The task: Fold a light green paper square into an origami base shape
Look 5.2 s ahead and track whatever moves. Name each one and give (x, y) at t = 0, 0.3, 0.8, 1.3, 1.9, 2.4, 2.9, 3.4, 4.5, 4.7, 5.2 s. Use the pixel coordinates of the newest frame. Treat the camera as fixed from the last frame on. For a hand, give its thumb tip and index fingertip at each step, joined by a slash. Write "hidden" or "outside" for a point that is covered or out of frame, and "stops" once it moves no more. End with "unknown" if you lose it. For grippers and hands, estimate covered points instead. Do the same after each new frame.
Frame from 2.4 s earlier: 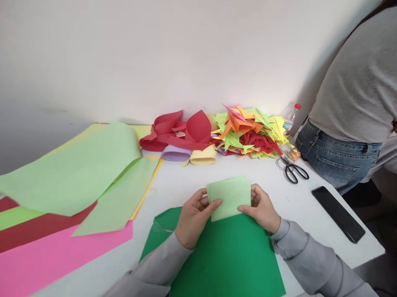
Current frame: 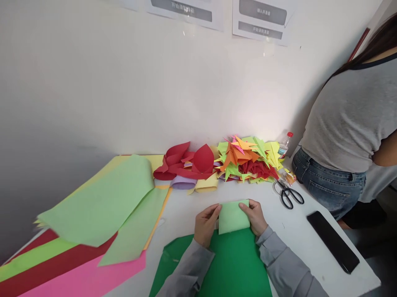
light green folded paper: (234, 216) (234, 218) (232, 218) (232, 218) (232, 220) (233, 221) (233, 221) (233, 221) (232, 221) (233, 226) (229, 232)
left hand: (222, 207)/(222, 207) (221, 210)/(220, 209) (220, 210)/(221, 210) (221, 211)/(221, 210) (221, 213)/(221, 212) (220, 213)/(220, 212) (221, 213)/(221, 212) (220, 213)/(221, 213) (219, 212)/(218, 211) (221, 214)/(221, 214) (223, 216)/(223, 216)
right hand: (240, 205)/(240, 208) (239, 206)/(239, 208) (238, 206)/(239, 210) (238, 208)/(239, 210) (239, 210)/(241, 212) (239, 211)/(241, 212) (239, 210)/(240, 212) (239, 211)/(240, 213) (241, 208)/(240, 210) (240, 210)/(239, 209) (236, 217)/(231, 215)

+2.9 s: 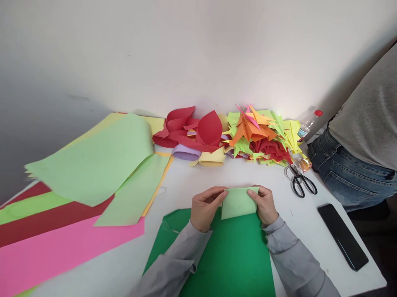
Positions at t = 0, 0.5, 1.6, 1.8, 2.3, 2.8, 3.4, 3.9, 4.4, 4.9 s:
light green folded paper: (239, 202) (239, 202) (239, 203) (239, 208) (235, 214) (233, 211) (235, 218) (241, 240) (243, 232) (242, 238)
left hand: (227, 192)/(227, 191) (226, 192)/(227, 192) (225, 191)/(224, 189) (228, 193)/(227, 193) (229, 195)/(228, 195) (227, 194)/(226, 194) (230, 197)/(229, 198) (240, 209)/(241, 214) (241, 208)/(240, 212) (242, 211)/(241, 218)
right hand: (248, 192)/(248, 194) (247, 193)/(247, 194) (250, 190)/(248, 192) (249, 192)/(247, 191) (243, 198)/(238, 196) (241, 200)/(239, 197) (244, 200)/(239, 198) (239, 213)/(242, 212) (242, 207)/(245, 208) (242, 210)/(242, 210)

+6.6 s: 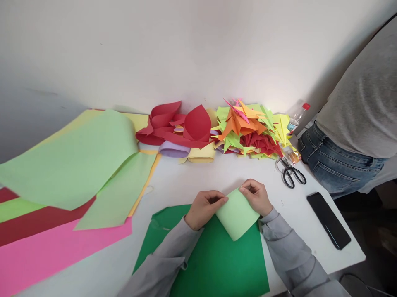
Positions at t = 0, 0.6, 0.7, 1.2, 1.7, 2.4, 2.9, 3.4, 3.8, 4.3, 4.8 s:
light green folded paper: (236, 214) (235, 206) (236, 205) (236, 202) (237, 202) (237, 200) (237, 200) (238, 197) (238, 196) (240, 194) (240, 193)
left hand: (229, 199)/(227, 203) (225, 191)/(216, 197) (227, 193)/(217, 197) (221, 188)/(217, 197) (225, 191)/(222, 196) (227, 192)/(219, 204) (228, 193)/(220, 208) (229, 194)/(222, 207) (230, 195)/(220, 210) (231, 198)/(223, 210) (232, 200)/(221, 212)
right hand: (239, 189)/(241, 191) (244, 184)/(245, 187) (244, 184)/(245, 187) (245, 181)/(248, 185) (245, 181)/(248, 185) (248, 179)/(249, 183) (249, 179)/(250, 182) (251, 178)/(252, 181) (251, 177)/(252, 181) (253, 177)/(254, 180) (254, 176)/(255, 179)

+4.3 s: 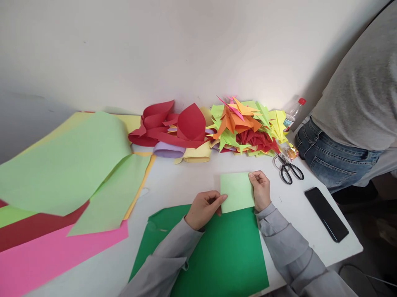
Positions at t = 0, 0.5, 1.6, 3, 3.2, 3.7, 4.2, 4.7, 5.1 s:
light green folded paper: (237, 192) (237, 190) (240, 186) (237, 192) (234, 195) (228, 191) (225, 195) stops
left hand: (228, 196)/(220, 209) (229, 198)/(219, 210) (229, 200)/(218, 208) (231, 201)/(219, 213) (235, 201)/(229, 207) (227, 194)/(223, 205) (215, 185)/(212, 191) (207, 183)/(207, 189) (203, 181)/(204, 190)
right hand: (250, 174)/(251, 177) (251, 174)/(252, 177) (254, 171)/(255, 175) (250, 174)/(251, 177) (247, 176)/(249, 179) (242, 180)/(238, 179) (232, 190)/(231, 189) stops

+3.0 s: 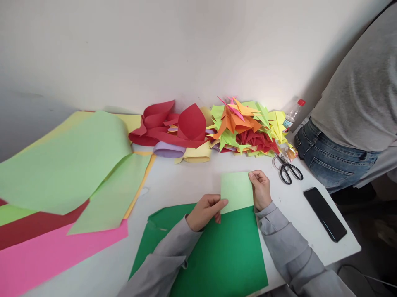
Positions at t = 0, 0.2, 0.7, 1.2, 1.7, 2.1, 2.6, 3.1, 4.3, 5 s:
light green folded paper: (237, 192) (234, 195) (227, 191) (225, 194) (224, 196) (224, 196) (224, 196) (225, 195) (226, 195) (231, 237)
left hand: (230, 201)/(219, 213) (234, 201)/(229, 207) (227, 193)/(223, 205) (215, 185)/(212, 191) (207, 183)/(207, 189) (203, 181)/(204, 189) (207, 184)/(205, 190) (205, 182)/(207, 185) (211, 185)/(207, 190) (230, 205)/(226, 210)
right hand: (249, 174)/(251, 177) (247, 176)/(248, 179) (242, 180)/(237, 179) (232, 190)/(230, 189) (231, 192)/(229, 191) (231, 192)/(229, 191) (231, 191)/(229, 191) (232, 190)/(229, 189) (242, 180)/(236, 190) (228, 207)/(231, 207)

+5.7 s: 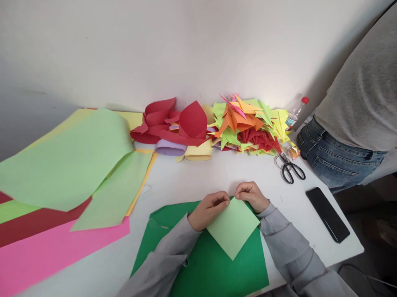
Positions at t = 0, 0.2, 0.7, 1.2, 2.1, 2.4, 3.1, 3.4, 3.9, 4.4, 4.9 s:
light green folded paper: (233, 228) (234, 225) (241, 214) (246, 208) (231, 230) (227, 234) (225, 229) (224, 238) (231, 234) (234, 224) (239, 217)
left hand: (231, 201)/(226, 208) (230, 201)/(224, 208) (226, 199)/(221, 205) (222, 198)/(216, 204) (231, 203)/(226, 207) (232, 207)/(225, 210) (228, 203)/(223, 207) (231, 203)/(227, 209) (231, 201)/(226, 207) (229, 200)/(225, 207) (227, 201)/(222, 207)
right hand: (235, 197)/(236, 199) (237, 195)/(238, 197) (246, 185)/(246, 187) (253, 180)/(253, 182) (228, 203)/(231, 202) (230, 205)/(232, 206) (232, 200)/(234, 202) (228, 207)/(233, 210) (229, 204)/(232, 208) (236, 196)/(237, 198) (242, 189)/(243, 192)

